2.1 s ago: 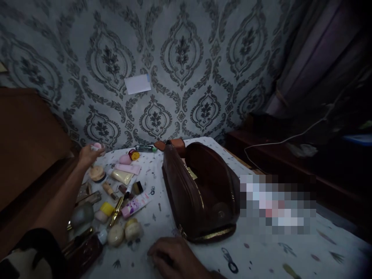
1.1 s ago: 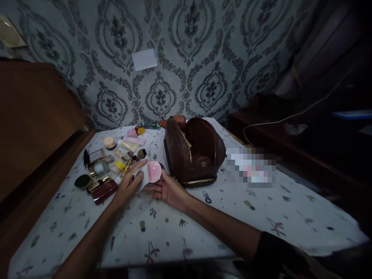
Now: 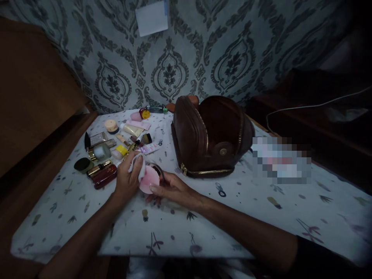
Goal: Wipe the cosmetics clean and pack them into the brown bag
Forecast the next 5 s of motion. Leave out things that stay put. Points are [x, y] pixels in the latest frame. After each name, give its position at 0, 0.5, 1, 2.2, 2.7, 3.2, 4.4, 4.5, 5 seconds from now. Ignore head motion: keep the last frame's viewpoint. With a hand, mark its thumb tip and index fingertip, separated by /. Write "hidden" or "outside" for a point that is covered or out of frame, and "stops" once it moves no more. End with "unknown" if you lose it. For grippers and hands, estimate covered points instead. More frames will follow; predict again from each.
round jar with pink lid: [151, 178] [160, 172] [162, 177] [157, 177] [158, 176] [159, 173] [158, 165] [157, 167] [157, 171]
white wipe: [138, 165] [146, 168] [150, 174] [148, 180] [146, 178] [147, 175] [141, 169] [136, 164] [139, 168]
left hand: [141, 156]/[144, 161] [152, 166]/[156, 154] [155, 173]/[164, 158] [166, 189]/[163, 164] [162, 186]/[161, 167] [162, 191]/[161, 158] [155, 173]/[152, 155] [149, 166]/[150, 155] [150, 170]/[153, 155]
right hand: [150, 188]/[149, 185] [154, 184]/[153, 174] [150, 192]/[152, 167] [160, 182]/[153, 183] [160, 177]/[154, 170] [164, 161]/[152, 178] [166, 158]/[152, 172] [166, 159]/[151, 171] [165, 172]/[155, 172]

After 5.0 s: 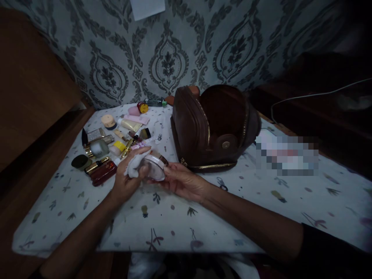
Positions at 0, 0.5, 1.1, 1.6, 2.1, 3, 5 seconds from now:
round jar with pink lid: [155, 167] [159, 170] [153, 173] [164, 165] [159, 172] [155, 170] [154, 163]
white wipe: [136, 164] [150, 174] [143, 173] [158, 171] [150, 175] [140, 165] [133, 158]
left hand: [148, 166]/[150, 150] [162, 178]/[161, 155] [157, 173]/[160, 163] [161, 192]/[168, 159] [160, 186]/[160, 157] [143, 156]/[146, 156] [150, 173]/[151, 173]
right hand: [163, 168]/[154, 168] [158, 176]/[154, 170] [159, 171]/[152, 163] [166, 163]/[160, 160] [159, 178]/[152, 164] [164, 171]/[153, 167] [160, 172]/[158, 167]

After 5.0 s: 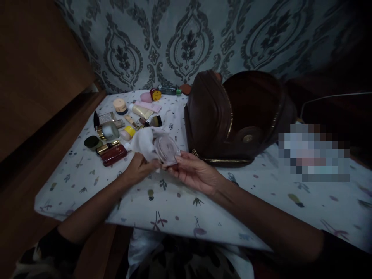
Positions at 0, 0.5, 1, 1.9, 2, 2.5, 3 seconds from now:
round jar with pink lid: [167, 150] [164, 150] [168, 156] [177, 150] [176, 150] [171, 153] [170, 169]
white wipe: [145, 143] [144, 144] [153, 155] [162, 175] [161, 173] [157, 168] [154, 159]
left hand: [162, 158]/[161, 160] [162, 153]/[160, 148] [167, 162]/[168, 138] [174, 179]/[180, 171] [173, 175]/[176, 168] [167, 161]/[164, 165] [155, 154]/[156, 153]
right hand: [173, 158]/[170, 153] [171, 155]/[166, 157] [170, 158]/[168, 148] [185, 138]/[171, 148] [186, 138]/[171, 150] [178, 145]/[168, 157] [182, 166]/[161, 165]

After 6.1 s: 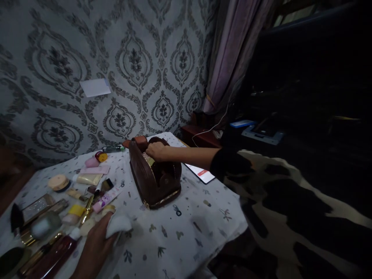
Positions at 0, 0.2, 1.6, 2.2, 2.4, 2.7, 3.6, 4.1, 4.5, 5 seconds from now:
white wipe: [119, 225] [119, 226] [114, 220] [114, 227] [110, 230] [109, 223] [26, 212] [6, 215] [41, 221] [34, 218]
frosted jar with gold lid: [44, 227] [44, 227] [44, 227] [44, 227] [44, 227] [44, 227] [44, 227] [44, 227] [43, 230] [47, 218]
left hand: [117, 227]/[116, 216] [119, 229]/[117, 216] [112, 228]/[114, 217] [117, 227]/[120, 221] [115, 225]/[115, 224] [113, 225]/[114, 215] [42, 203]/[41, 208] [24, 205]/[25, 211] [47, 233]/[48, 212] [52, 221]/[40, 206]

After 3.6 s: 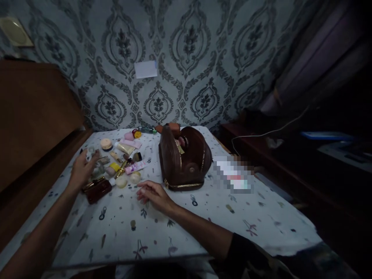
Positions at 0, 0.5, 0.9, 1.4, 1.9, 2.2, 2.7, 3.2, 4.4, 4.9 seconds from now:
white wipe: [90, 154] [81, 152] [95, 165] [93, 160] [143, 184] [143, 182] [123, 173] hidden [158, 182] [154, 186]
frosted jar with gold lid: [98, 170] [98, 170] [95, 171] [99, 163] [146, 189] [145, 192] [140, 190] [146, 185] [148, 197] [144, 203]
left hand: [99, 152]/[97, 155] [90, 150]/[89, 154] [97, 173]/[99, 160] [102, 166]/[96, 154] [151, 193]/[151, 175] [148, 180]/[144, 182] [123, 159]/[118, 172] unknown
right hand: [139, 190]/[136, 187] [139, 190]/[136, 187] [138, 190]/[136, 188] [140, 188]/[136, 187] [146, 180]/[145, 181] [143, 189]/[140, 185] [145, 186]/[142, 180] [151, 178]/[149, 176] [146, 181]/[142, 179] [143, 189]/[137, 184]

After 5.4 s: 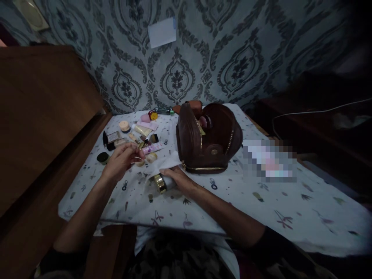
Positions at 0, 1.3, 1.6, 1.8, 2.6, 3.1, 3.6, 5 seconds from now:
white wipe: [169, 164] [174, 176] [159, 165] [158, 164] [159, 174] [164, 153] [154, 178] [159, 156]
frosted jar with gold lid: [163, 182] [179, 184] [167, 170] [162, 168] [162, 167] [164, 164] [157, 163] [159, 164]
left hand: [142, 146]/[139, 154] [175, 179]/[180, 168] [162, 161]/[169, 158] [155, 156]/[161, 156] [157, 156]/[162, 150] [157, 156]/[163, 147] [147, 145]/[157, 151] [158, 160]/[163, 153]

